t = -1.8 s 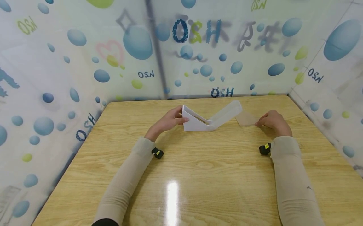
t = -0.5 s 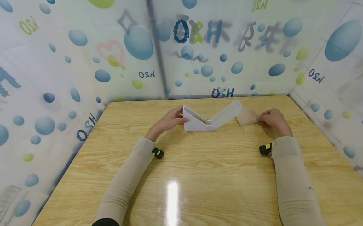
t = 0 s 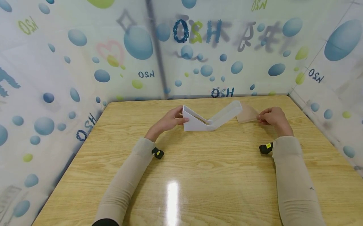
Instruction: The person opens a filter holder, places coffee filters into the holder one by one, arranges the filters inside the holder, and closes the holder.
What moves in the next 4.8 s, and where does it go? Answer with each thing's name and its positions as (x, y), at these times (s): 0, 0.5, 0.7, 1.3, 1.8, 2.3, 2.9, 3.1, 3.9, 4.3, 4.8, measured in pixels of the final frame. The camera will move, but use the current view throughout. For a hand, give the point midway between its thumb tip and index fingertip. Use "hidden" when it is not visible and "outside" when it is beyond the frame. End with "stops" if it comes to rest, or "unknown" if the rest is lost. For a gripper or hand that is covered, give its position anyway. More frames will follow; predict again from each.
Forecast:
brown paper coffee filter: (247, 114) (247, 113) (248, 111) (247, 105) (246, 101) (245, 102) (242, 99) (241, 97) (238, 97) (236, 98) (232, 98)
right hand: (256, 116) (256, 114) (256, 113) (255, 108) (255, 106) (254, 104) (252, 102) (252, 102) (250, 101) (248, 102) (245, 102)

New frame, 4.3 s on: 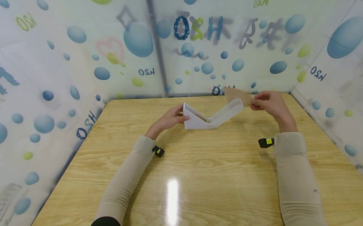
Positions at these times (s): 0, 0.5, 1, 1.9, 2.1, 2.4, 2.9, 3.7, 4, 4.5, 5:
brown paper coffee filter: (238, 96) (233, 96) (230, 96) (233, 90) (233, 88) (232, 88) (229, 88) (222, 91) (218, 93) (216, 95) (213, 96)
right hand: (249, 100) (246, 101) (243, 101) (247, 94) (247, 93) (246, 92) (244, 92) (236, 93) (233, 95) (230, 95) (228, 97)

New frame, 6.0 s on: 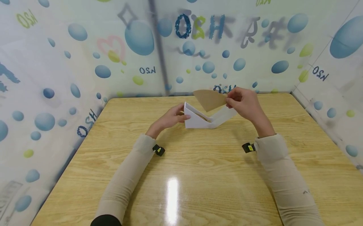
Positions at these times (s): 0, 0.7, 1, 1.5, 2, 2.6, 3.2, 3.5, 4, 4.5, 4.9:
brown paper coffee filter: (209, 100) (205, 103) (204, 103) (203, 105) (202, 106) (202, 106) (201, 107) (201, 108) (200, 110) (198, 112) (198, 113)
right hand: (223, 99) (219, 102) (218, 102) (216, 104) (215, 105) (215, 105) (214, 106) (214, 106) (212, 108) (211, 109) (209, 110)

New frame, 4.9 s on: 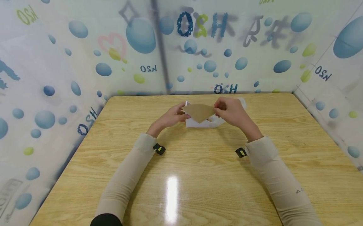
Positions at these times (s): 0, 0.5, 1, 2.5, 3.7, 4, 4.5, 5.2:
brown paper coffee filter: (199, 112) (198, 114) (198, 113) (202, 106) (200, 107) (200, 109) (200, 111) (201, 113)

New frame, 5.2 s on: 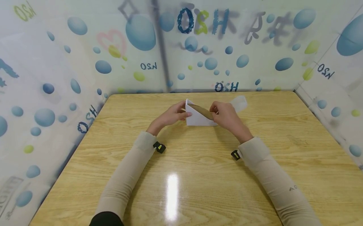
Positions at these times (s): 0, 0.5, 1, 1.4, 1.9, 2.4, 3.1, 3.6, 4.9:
right hand: (209, 112) (204, 114) (203, 114) (202, 115) (206, 108) (230, 92) (235, 98) (235, 102) (230, 102)

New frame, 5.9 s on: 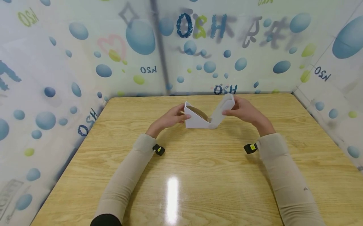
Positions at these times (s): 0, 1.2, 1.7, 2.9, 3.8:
right hand: (220, 109) (214, 112) (212, 113) (208, 115) (207, 118)

